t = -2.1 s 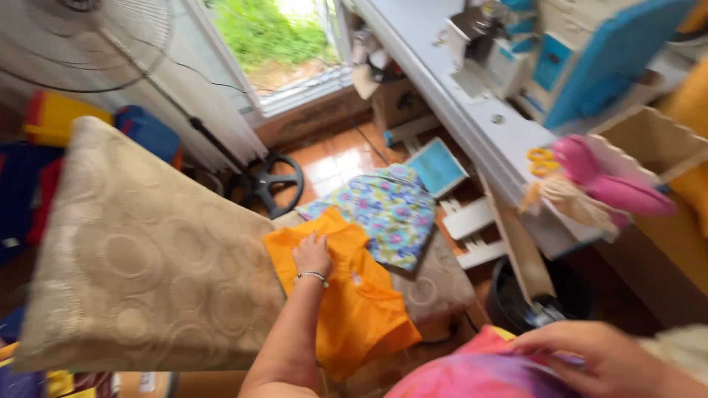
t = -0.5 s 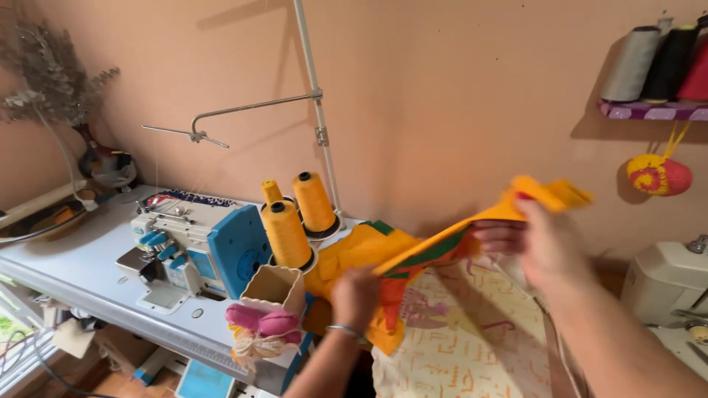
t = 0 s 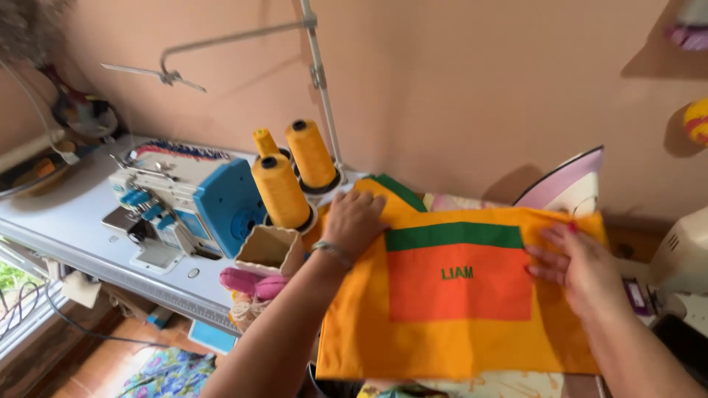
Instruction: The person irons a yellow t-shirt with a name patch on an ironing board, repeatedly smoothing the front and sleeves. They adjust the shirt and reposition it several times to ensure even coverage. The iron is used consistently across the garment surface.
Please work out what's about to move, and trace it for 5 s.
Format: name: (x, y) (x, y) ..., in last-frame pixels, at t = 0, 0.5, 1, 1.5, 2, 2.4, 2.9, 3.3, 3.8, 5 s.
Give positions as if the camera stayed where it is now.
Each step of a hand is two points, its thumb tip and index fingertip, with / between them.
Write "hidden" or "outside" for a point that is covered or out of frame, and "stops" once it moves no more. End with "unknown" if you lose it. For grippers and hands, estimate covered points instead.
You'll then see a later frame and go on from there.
white and lilac iron: (566, 190) (565, 193) (647, 161) (635, 244) (623, 324) (506, 244) (503, 291) (470, 251) (470, 304) (507, 280)
yellow shirt with LIAM patch: (457, 282) (458, 285) (456, 290) (486, 283) (471, 274) (474, 278) (466, 280) (470, 288) (468, 280) (471, 275)
left hand: (386, 218)/(377, 209) (477, 325)/(474, 289) (520, 260)/(518, 245) (550, 200)/(552, 188) (522, 379)/(540, 343) (384, 276)/(361, 266) (367, 269)/(361, 278) (366, 269)/(360, 277) (371, 269)/(364, 271) (368, 267)/(368, 273)
right hand: (573, 221)/(556, 222) (558, 222)/(566, 227) (693, 206)/(678, 194) unknown

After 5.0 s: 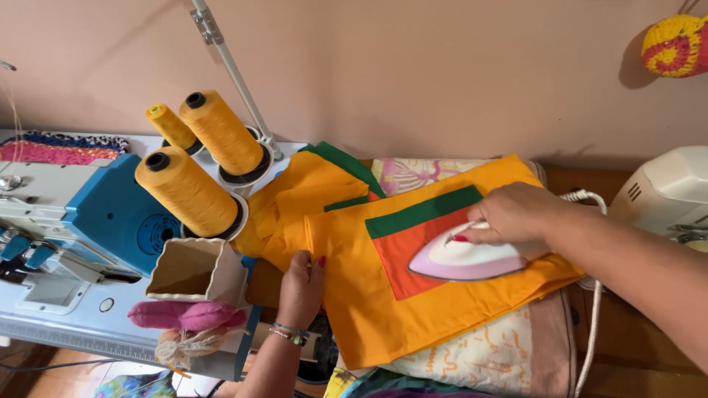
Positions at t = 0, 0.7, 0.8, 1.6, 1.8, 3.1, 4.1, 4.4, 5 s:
white and lilac iron: (470, 254) (417, 245) (431, 267) (433, 317) (425, 293) (477, 247) (545, 243) (503, 271) (514, 322)
yellow shirt with LIAM patch: (431, 249) (434, 256) (432, 255) (435, 249) (435, 249) (425, 258) (382, 220) (385, 227) (388, 229)
left hand: (318, 259)/(319, 265) (318, 261)/(315, 262) (317, 260)/(315, 262) (320, 260)/(316, 259) (324, 261)/(316, 260) (315, 260)/(314, 267) (293, 201)/(268, 182) (300, 245)/(267, 215) (311, 233)/(320, 225)
right hand: (462, 238)/(485, 237) (393, 212)/(419, 217) (396, 238)/(428, 246) (406, 287)/(437, 289) (401, 263)/(435, 266) (461, 227)/(487, 231) (550, 219)/(585, 238) (501, 273)/(520, 263) (536, 239)/(531, 243)

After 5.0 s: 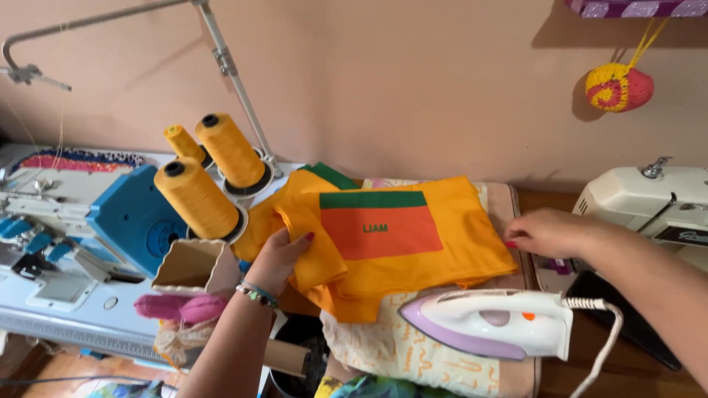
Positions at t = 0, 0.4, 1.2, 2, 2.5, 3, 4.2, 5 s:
white and lilac iron: (492, 324) (492, 324) (492, 324) (502, 247) (464, 268) (483, 285) (438, 297) (451, 299)
yellow shirt with LIAM patch: (378, 232) (394, 228) (409, 201) (389, 237) stops
left hand: (310, 232)/(318, 227) (293, 164)/(297, 172) (295, 218)/(293, 222) (274, 247)/(272, 230) (397, 306)/(394, 306) (389, 301)/(387, 303) (353, 297)/(370, 283) (342, 298)/(352, 289)
right hand: (511, 246)/(507, 251) (484, 233)/(483, 233) (542, 210)/(551, 199) (517, 232)/(528, 220) (467, 266)/(477, 251) (483, 280)/(510, 267) (429, 293)/(457, 275) (446, 295)/(474, 281)

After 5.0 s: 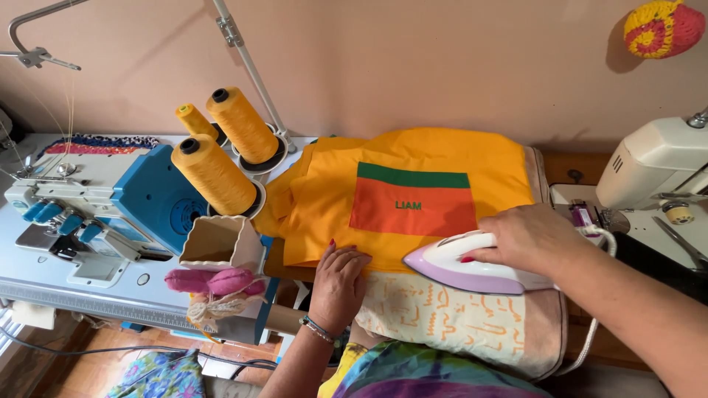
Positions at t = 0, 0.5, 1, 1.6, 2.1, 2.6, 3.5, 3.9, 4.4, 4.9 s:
white and lilac iron: (470, 265) (482, 271) (462, 228) (451, 254) (479, 249) (519, 235) (464, 273) (473, 255) (434, 240) (491, 275)
yellow shirt with LIAM patch: (408, 206) (408, 206) (408, 206) (412, 202) (418, 200) (442, 204) (454, 211) (445, 203) (445, 203) (453, 214)
left hand: (361, 268)/(369, 259) (374, 270)/(393, 252) (377, 277)/(395, 255) (456, 238)/(472, 225) (481, 229)/(502, 220) (522, 221)/(541, 199) (392, 300)/(373, 298) (357, 275)/(347, 266) (360, 273)/(353, 266) (393, 307)/(366, 297)
right hand: (466, 261)/(495, 246) (479, 251)/(482, 232) (449, 196)/(468, 201) (536, 257)/(560, 255) (563, 238)/(591, 248) (546, 232)/(548, 200) (457, 262)/(466, 252) (471, 241)/(478, 225) (428, 229)/(434, 215) (484, 275)/(502, 261)

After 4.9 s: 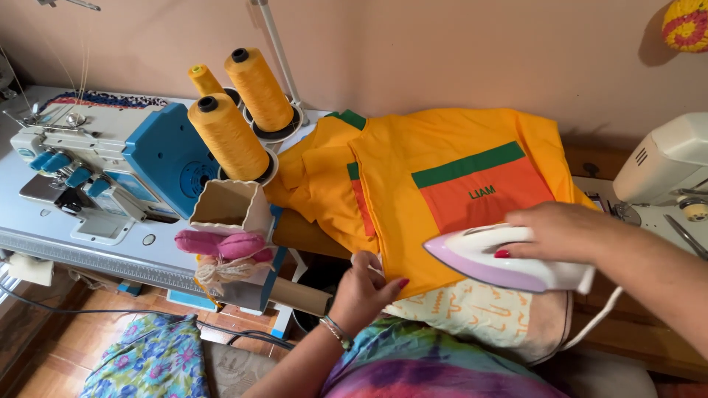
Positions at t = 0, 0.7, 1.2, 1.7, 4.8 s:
white and lilac iron: (503, 260) (466, 271) (463, 271) (464, 272) (659, 272)
yellow shirt with LIAM patch: (470, 197) (467, 193) (469, 192) (468, 191) (524, 172)
left hand: (403, 284)/(377, 272) (393, 283)/(370, 283) (394, 283)/(369, 285) (394, 284)/(368, 285) (437, 166)/(420, 173)
right hand: (500, 257)/(518, 245) (472, 268)/(499, 252) (464, 272)/(499, 251) (463, 270)/(497, 251) (699, 258)/(700, 256)

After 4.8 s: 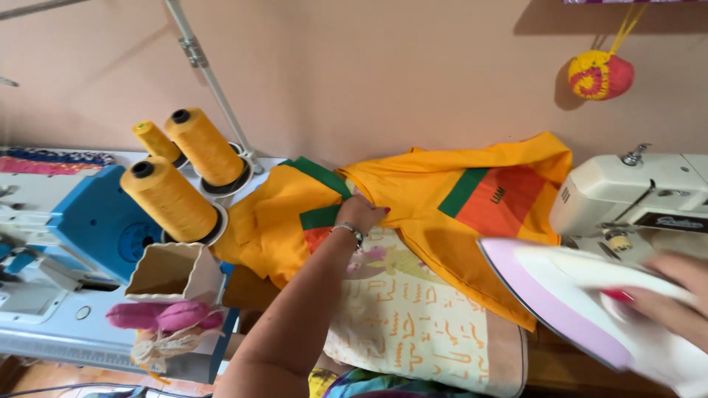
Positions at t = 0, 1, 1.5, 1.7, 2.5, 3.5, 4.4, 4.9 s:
white and lilac iron: (592, 310) (480, 261) (492, 278) (470, 263) (429, 234) outside outside outside
yellow shirt with LIAM patch: (470, 210) (473, 202) (467, 205) (466, 201) (470, 194) (457, 213) stops
left hand: (389, 209)/(373, 217) (376, 201)/(370, 209) (381, 204)/(379, 205) (376, 201)/(375, 200) (371, 199)/(369, 201) (386, 211)/(368, 217) (383, 209)/(363, 214) (384, 208)/(369, 213)
right hand: (622, 296)/(624, 292) (477, 241)/(500, 249) (487, 255)/(511, 258) (466, 241)/(489, 246) (420, 211)/(437, 209) outside outside outside

